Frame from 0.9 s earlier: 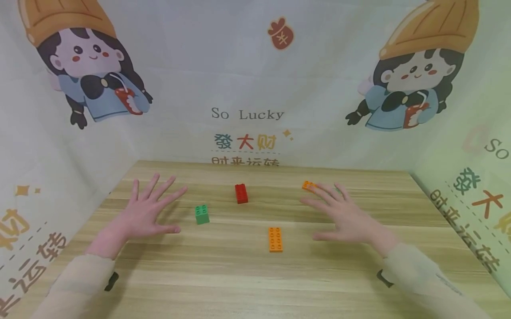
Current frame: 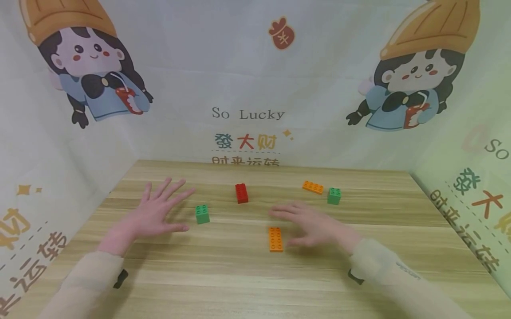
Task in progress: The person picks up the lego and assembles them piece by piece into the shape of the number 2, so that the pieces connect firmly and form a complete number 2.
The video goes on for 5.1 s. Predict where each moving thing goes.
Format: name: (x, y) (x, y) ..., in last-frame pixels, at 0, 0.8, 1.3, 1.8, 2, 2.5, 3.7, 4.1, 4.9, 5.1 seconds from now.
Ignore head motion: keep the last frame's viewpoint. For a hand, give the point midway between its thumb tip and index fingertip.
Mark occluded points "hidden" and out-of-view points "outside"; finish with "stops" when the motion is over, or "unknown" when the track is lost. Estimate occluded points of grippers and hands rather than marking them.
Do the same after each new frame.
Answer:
green square lego brick: (202, 214) (202, 214) (202, 214) (202, 214) (202, 214) (202, 214) (202, 214) (204, 213) (213, 213) (219, 214)
left hand: (191, 205) (200, 206) (201, 207) (203, 206) (203, 206) (202, 207) (201, 208) (203, 208) (211, 207) (217, 208)
right hand: (270, 223) (267, 233) (271, 234) (274, 233) (274, 233) (274, 234) (280, 234) stops

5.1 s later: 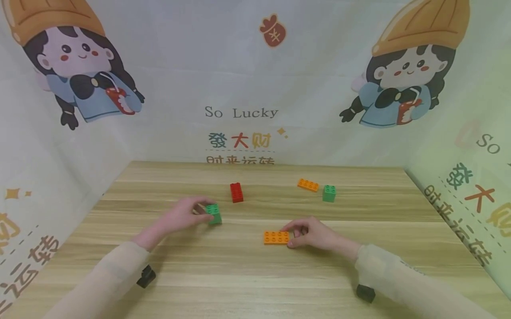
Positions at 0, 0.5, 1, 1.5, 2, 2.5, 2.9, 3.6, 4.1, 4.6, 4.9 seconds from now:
green square lego brick: (213, 214) (230, 220) (246, 223) (255, 225) (262, 227) (266, 230) stops
left hand: (212, 208) (228, 213) (243, 217) (252, 218) (259, 222) stops

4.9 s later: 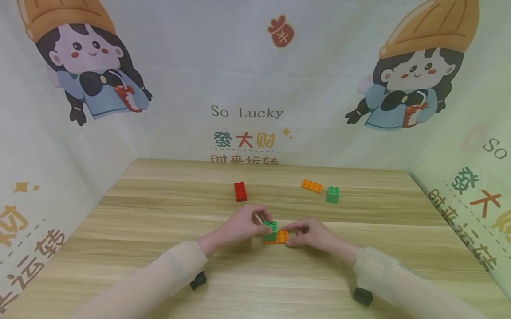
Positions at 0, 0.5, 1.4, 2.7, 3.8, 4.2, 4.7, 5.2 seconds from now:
left hand: (265, 223) (265, 223) (264, 223) (264, 223) (256, 200) (251, 192) (248, 189) (244, 191)

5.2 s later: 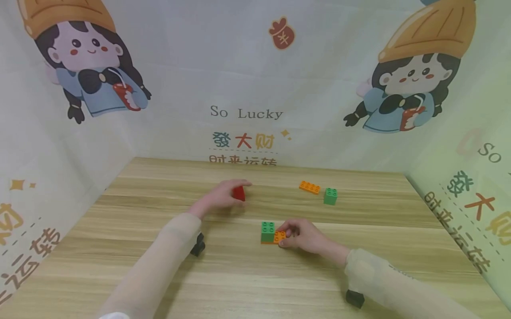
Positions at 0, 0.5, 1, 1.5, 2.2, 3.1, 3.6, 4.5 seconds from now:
red rectangular lego brick: (239, 192) (239, 195) (239, 197) (237, 202) (237, 204) (246, 202) (253, 203) (266, 211)
left hand: (243, 191) (240, 196) (236, 196) (231, 199) (230, 201) (238, 200) (244, 201) (256, 207)

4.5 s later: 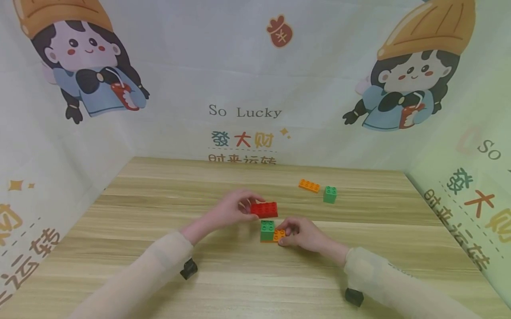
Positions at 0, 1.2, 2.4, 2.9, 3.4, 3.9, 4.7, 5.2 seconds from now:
red rectangular lego brick: (264, 210) (274, 221) stops
left hand: (255, 206) (260, 219) stops

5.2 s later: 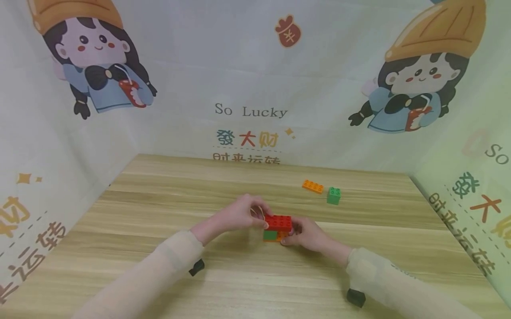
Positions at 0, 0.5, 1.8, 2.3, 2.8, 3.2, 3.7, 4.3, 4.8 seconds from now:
right hand: (273, 230) (273, 229) (287, 220) (295, 203) (305, 190) (313, 186) (317, 188) stops

